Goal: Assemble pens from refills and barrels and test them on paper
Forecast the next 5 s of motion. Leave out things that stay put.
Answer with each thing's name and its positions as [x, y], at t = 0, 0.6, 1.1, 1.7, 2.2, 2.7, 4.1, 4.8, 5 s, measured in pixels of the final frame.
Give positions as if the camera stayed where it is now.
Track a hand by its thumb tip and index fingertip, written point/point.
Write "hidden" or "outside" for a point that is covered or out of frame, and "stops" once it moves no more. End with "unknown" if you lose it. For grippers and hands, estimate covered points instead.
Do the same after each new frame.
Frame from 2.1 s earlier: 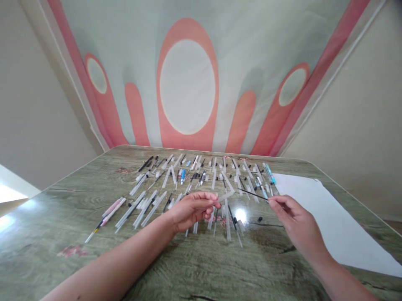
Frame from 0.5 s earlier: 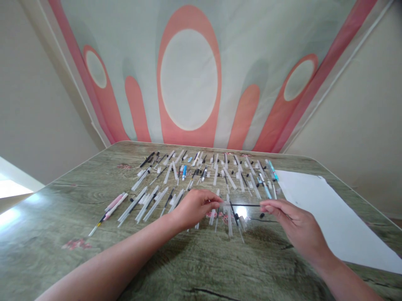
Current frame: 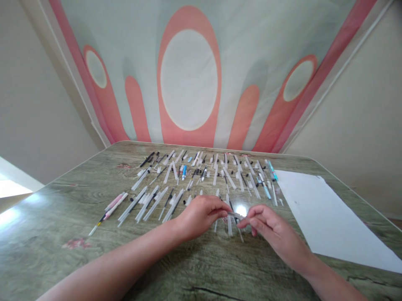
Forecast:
clear pen barrel: [229, 213] [233, 216] [235, 216] [235, 218] [237, 222] stops
small black end plug: [261, 215] [261, 215] [254, 214] [248, 220] [247, 224] stops
left hand: [228, 214]/[235, 215] [230, 214]/[235, 216] [232, 217]/[238, 218] [233, 219]/[239, 219] [233, 222]/[238, 227] [232, 223]/[238, 230] [233, 222]/[236, 229] [233, 221]/[236, 228] [235, 224]/[240, 224]
right hand: [252, 220]/[248, 220] [269, 209]/[266, 205] [256, 218]/[251, 212] [250, 224]/[249, 221] [251, 227]/[247, 224] [250, 229]/[247, 229] [251, 229]/[247, 228] [249, 228]/[246, 227] [250, 227]/[252, 238]

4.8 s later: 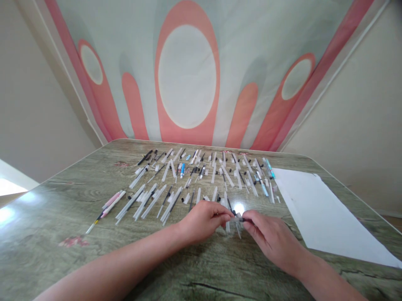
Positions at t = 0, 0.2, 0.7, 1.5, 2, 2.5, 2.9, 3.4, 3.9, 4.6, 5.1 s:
clear pen barrel: [234, 218] [235, 219] [235, 218] [234, 220] [234, 217] [236, 214] [248, 219] [336, 185] [336, 197] [323, 200] [323, 200]
small black end plug: [243, 220] [242, 220] [242, 219] [242, 220] [241, 218] [247, 214] [272, 217] [386, 196] [367, 200] [347, 199] [346, 198]
left hand: [230, 218]/[233, 224] [232, 220]/[237, 221] [232, 218]/[238, 218] [231, 220]/[236, 220] [231, 218]/[237, 216] [232, 216]/[233, 212] [241, 228]/[241, 220] [275, 269]/[275, 235] [355, 293]/[314, 237] [338, 277]/[315, 236] [348, 287]/[315, 237]
right hand: [246, 225]/[243, 224] [247, 223]/[248, 234] [247, 222]/[248, 231] [246, 224]/[244, 228] [245, 221]/[246, 232] [244, 225]/[239, 220] [252, 224]/[245, 219] [323, 182]/[314, 180] [310, 190]/[308, 193] [302, 198]/[304, 204] [304, 199]/[305, 204]

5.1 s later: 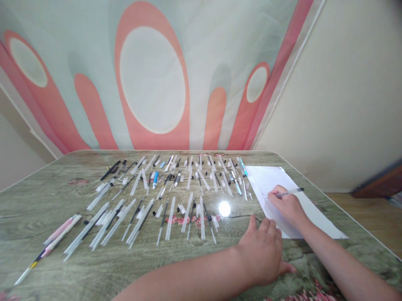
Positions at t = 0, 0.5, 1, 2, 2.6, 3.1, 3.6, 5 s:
clear pen barrel: [286, 193] [286, 193] [286, 193] [295, 195] [265, 193] [250, 201] [237, 201] [232, 206]
small black end plug: [301, 189] [301, 189] [301, 188] [312, 200] [261, 206] hidden hidden hidden
left hand: [307, 273]/[282, 230] [305, 272]/[282, 230] [305, 272]/[282, 230] [307, 275]/[285, 232] [220, 211]/[221, 212] [224, 216]/[224, 216] [223, 199]/[220, 199] [225, 200]/[222, 195]
right hand: [271, 195]/[273, 199] [271, 195]/[273, 200] [272, 195]/[274, 199] [276, 189]/[274, 188] [272, 180]/[270, 178] [247, 192]/[247, 189] [237, 207]/[237, 200] [234, 212]/[232, 206]

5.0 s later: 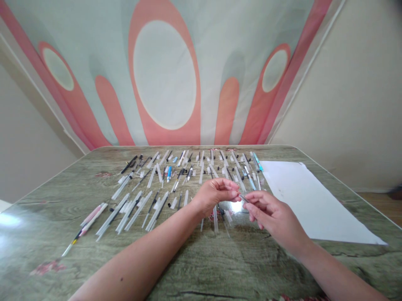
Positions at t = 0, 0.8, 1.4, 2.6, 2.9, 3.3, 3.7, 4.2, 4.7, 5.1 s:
clear pen barrel: [246, 201] [246, 201] [246, 201] [248, 200] [248, 201] [248, 200] [249, 202] [247, 202] [255, 198] [256, 197]
left hand: [238, 194]/[236, 189] [240, 195]/[238, 192] [239, 195]/[238, 194] [238, 193]/[239, 195] [239, 195]/[239, 197] [240, 193]/[238, 197] [239, 194]/[238, 198] [240, 196]/[238, 199] [234, 214]/[237, 212] [234, 219]/[235, 216]
right hand: [249, 206]/[246, 200] [248, 206]/[245, 201] [249, 205]/[246, 201] [250, 205]/[247, 200] [250, 206]/[247, 200] [251, 204]/[247, 199] [251, 205]/[246, 199] [250, 206]/[246, 201] [253, 199]/[249, 194] [254, 199]/[250, 195]

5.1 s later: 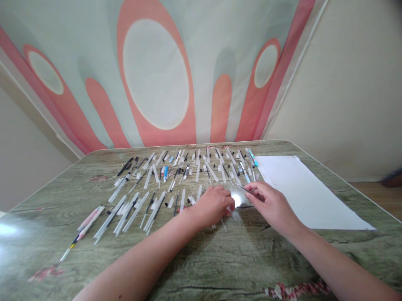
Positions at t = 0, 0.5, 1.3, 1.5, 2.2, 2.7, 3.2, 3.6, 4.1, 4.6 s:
clear pen barrel: [250, 192] [253, 189] [241, 190] [240, 191] [236, 193] [227, 193] [220, 202] [219, 204] [220, 205] [220, 200]
clear pen cap: hidden [227, 182] [226, 187] [227, 188] [226, 191] [225, 179] [217, 175] [217, 181] [219, 184] [214, 176]
left hand: [230, 214]/[231, 212] [227, 187]/[226, 185] [229, 188]/[227, 187] [230, 189]/[226, 189] [230, 191]/[227, 190] [220, 171]/[231, 184] [216, 169]/[220, 184] [218, 174]/[222, 185] [219, 174]/[224, 184] [211, 165]/[215, 174]
right hand: [248, 194]/[245, 190] [251, 190]/[244, 184] [249, 196]/[241, 189] [249, 196]/[241, 189] [247, 199]/[239, 191] [232, 201]/[226, 206] [223, 212]/[222, 220] [223, 215]/[223, 225] [223, 214]/[223, 226] [225, 208]/[225, 218]

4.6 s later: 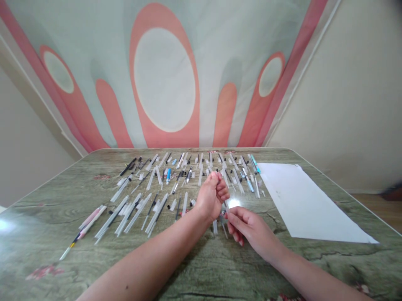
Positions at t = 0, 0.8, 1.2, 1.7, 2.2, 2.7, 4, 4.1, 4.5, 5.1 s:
clear pen barrel: [226, 205] [262, 164] [258, 167] [254, 166] stops
clear pen cap: [219, 181] [258, 156] hidden hidden hidden hidden hidden hidden hidden hidden
clear pen barrel: [215, 226] [215, 226] [215, 226] [215, 226] [215, 226] [215, 226] [205, 218] hidden hidden hidden
black ink refill: [221, 219] [221, 219] [221, 219] [221, 219] [221, 219] [221, 219] hidden hidden [219, 213] [225, 208]
left hand: [216, 170]/[220, 179] [227, 256]/[243, 260] [225, 267]/[238, 268] [225, 268]/[238, 269] [227, 269]/[240, 269] [206, 215]/[212, 215] [223, 243]/[232, 246] [211, 226]/[223, 225] [202, 208]/[206, 205] [202, 212]/[207, 208]
right hand: [230, 213]/[228, 223] [266, 171]/[267, 169] [260, 171]/[262, 168] [242, 184]/[242, 185] [231, 211]/[229, 213] [229, 211]/[225, 214] [227, 223]/[228, 224] [225, 225]/[228, 227] [228, 221]/[230, 226] [236, 219]/[237, 222]

